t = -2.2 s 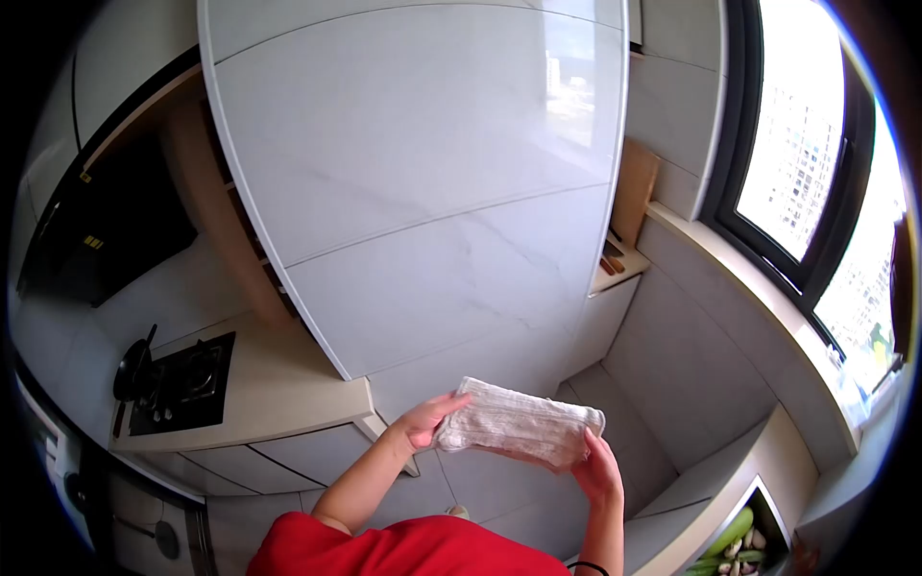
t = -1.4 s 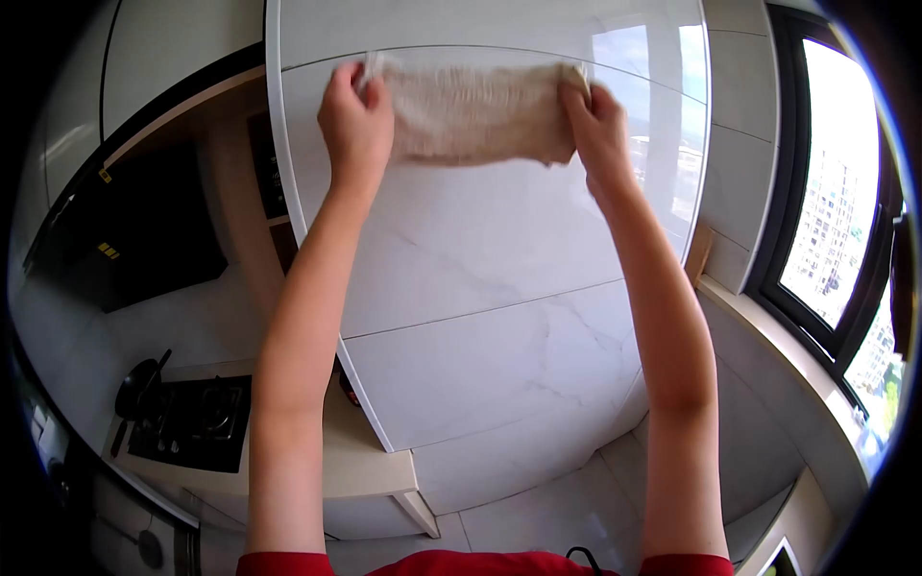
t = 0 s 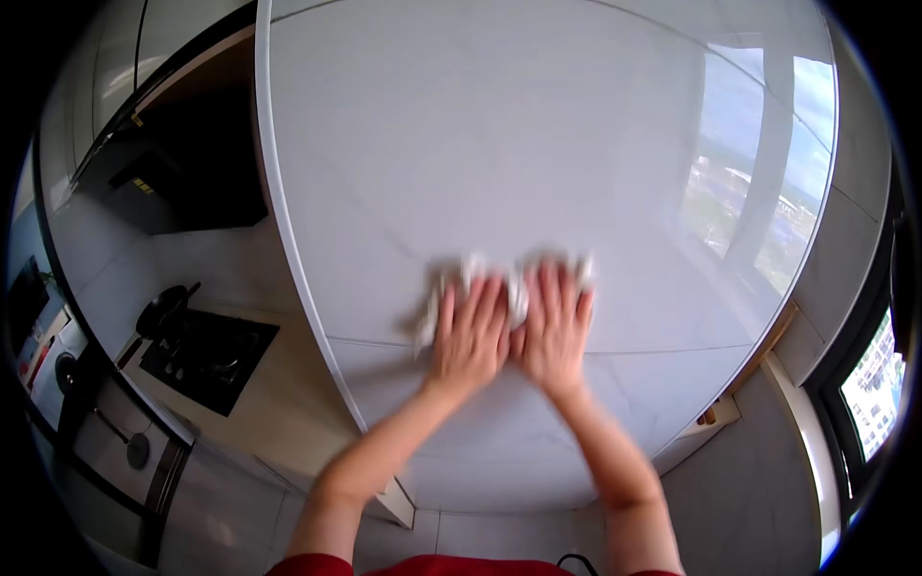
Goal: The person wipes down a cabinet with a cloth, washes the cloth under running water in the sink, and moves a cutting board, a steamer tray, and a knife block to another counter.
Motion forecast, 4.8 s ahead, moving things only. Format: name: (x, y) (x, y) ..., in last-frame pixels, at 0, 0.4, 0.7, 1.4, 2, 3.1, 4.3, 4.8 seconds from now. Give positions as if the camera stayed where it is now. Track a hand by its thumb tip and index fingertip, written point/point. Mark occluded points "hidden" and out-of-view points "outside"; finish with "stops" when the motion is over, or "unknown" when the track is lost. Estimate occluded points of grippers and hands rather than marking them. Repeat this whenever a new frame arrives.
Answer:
white cleaning cloth: (511, 292) (472, 41) (519, 301) (545, 260) (473, 209) outside outside (308, 277)
left hand: (506, 328)/(503, 291) (529, 49)/outside (505, 333)/(509, 305) (536, 297)/(540, 272) (471, 265)/(461, 206) (288, 3)/outside outside (310, 312)/(299, 275)
right hand: (517, 322)/(528, 275) (544, 2)/outside (525, 322)/(536, 283) (560, 289)/(572, 251) (491, 244)/(487, 182) outside outside (307, 312)/(300, 261)

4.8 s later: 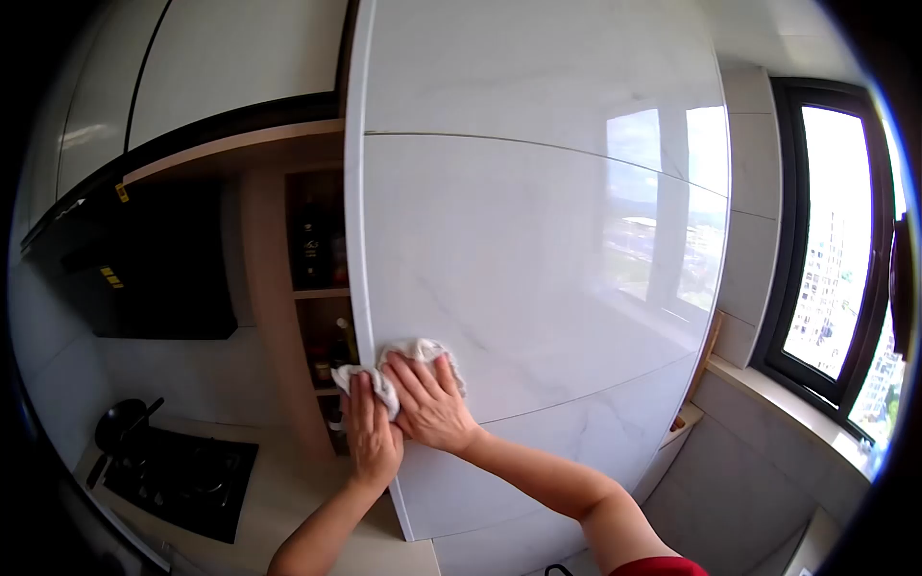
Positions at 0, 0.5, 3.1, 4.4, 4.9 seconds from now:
white cleaning cloth: (389, 380) (485, 113) hidden (684, 360) (714, 288)
left hand: (391, 412)/(378, 379) (473, 142)/(471, 96) (711, 112)/(708, 92) (670, 383)/(679, 361) (709, 298)/(716, 275)
right hand: (392, 412)/(388, 365) (495, 134)/(498, 89) (714, 113)/(717, 95) (683, 366)/(693, 346) (708, 295)/(717, 272)

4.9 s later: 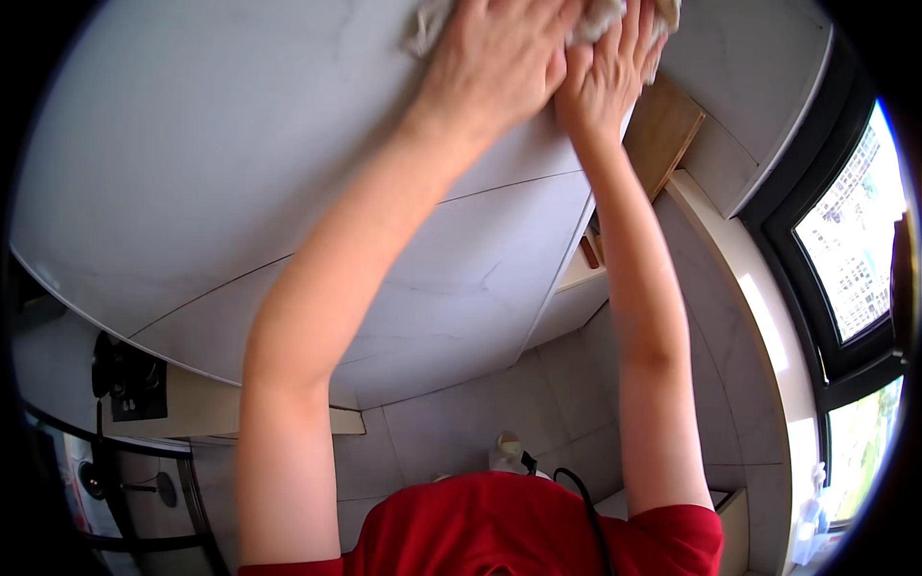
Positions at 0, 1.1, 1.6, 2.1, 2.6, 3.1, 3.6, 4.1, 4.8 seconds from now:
white cleaning cloth: (594, 20) hidden (342, 315) (188, 337) (175, 355) (282, 380) (229, 381) (196, 353) (154, 363)

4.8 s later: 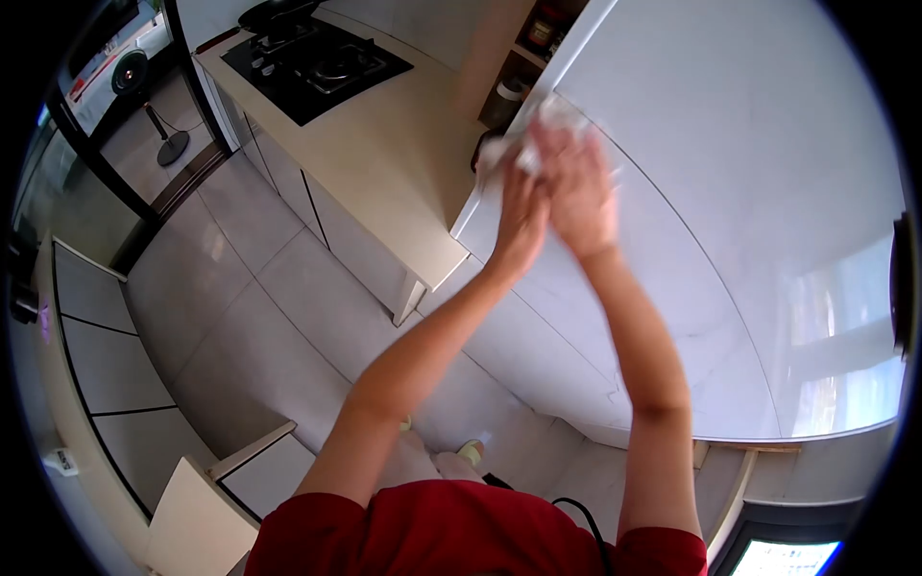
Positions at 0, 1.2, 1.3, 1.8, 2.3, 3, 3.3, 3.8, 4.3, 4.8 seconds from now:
white cleaning cloth: (533, 151) (559, 189) (561, 194) (557, 181) (581, 137) (716, 128) (614, 231) (537, 299) (519, 324) (590, 330)
left hand: (546, 184)/(543, 148) (563, 228)/(563, 203) (566, 231)/(567, 209) (564, 218)/(565, 202) (573, 176)/(574, 140) (719, 114)/(734, 57) (746, 162)/(765, 111) (526, 306)/(532, 290) (514, 331)/(517, 314) (593, 321)/(597, 301)
right hand: (548, 179)/(538, 128) (577, 216)/(579, 176) (579, 213)/(577, 172) (579, 204)/(573, 162) (603, 174)/(606, 133) (741, 123)/(771, 74) (766, 191)/(816, 169) (541, 322)/(547, 302) (514, 335)/(525, 328) (610, 339)/(634, 345)

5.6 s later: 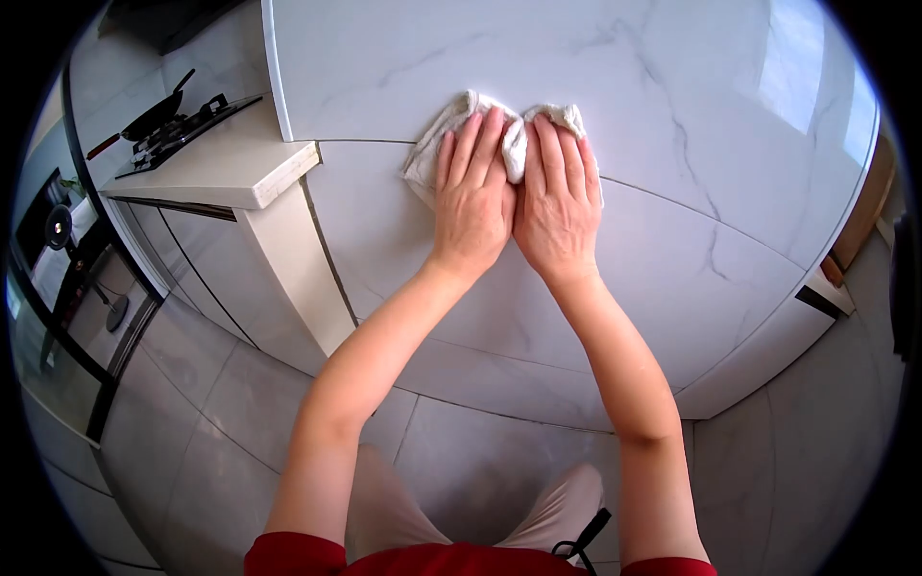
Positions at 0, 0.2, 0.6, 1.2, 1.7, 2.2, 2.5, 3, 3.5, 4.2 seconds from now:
white cleaning cloth: (513, 144) (509, 184) (500, 173) (508, 178) (515, 153) (309, 52) (369, 201) outside (747, 232) outside
left hand: (507, 176)/(507, 135) (505, 219)/(509, 181) (498, 211)/(502, 173) (501, 214)/(499, 165) (501, 194)/(487, 140) (353, 72)/(302, 48) (401, 230)/(375, 198) outside (709, 264)/(737, 226) outside
right hand: (526, 179)/(539, 128) (527, 214)/(531, 167) (524, 199)/(523, 153) (537, 206)/(529, 162) (547, 164)/(563, 101) (320, 64)/(306, 30) (391, 229)/(371, 190) outside (731, 255)/(774, 235) unknown

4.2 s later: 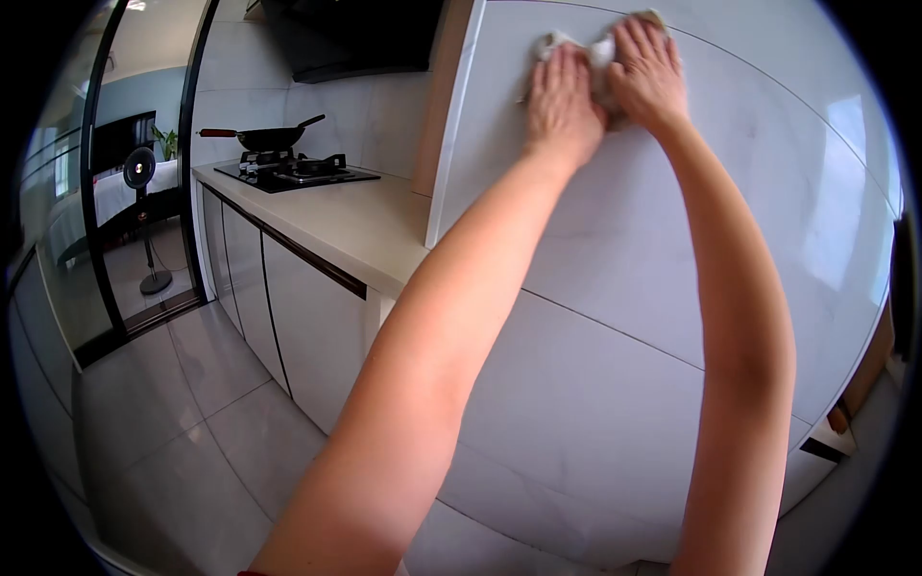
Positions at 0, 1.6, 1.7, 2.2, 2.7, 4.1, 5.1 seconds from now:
white cleaning cloth: (598, 60) (521, 296) (558, 367) (542, 467) hidden (743, 433) (777, 463)
left hand: (599, 103)/(577, 53) (570, 299)/(566, 262) (554, 387)/(556, 355) (534, 477)/(536, 454) (669, 331)/(683, 295) (726, 433)/(754, 416) (758, 464)/(781, 451)
right hand: (617, 62)/(621, 26) (589, 300)/(606, 263) (560, 389)/(572, 358) (545, 478)/(549, 454) (679, 345)/(713, 320) (730, 435)/(759, 432) (767, 461)/(787, 458)

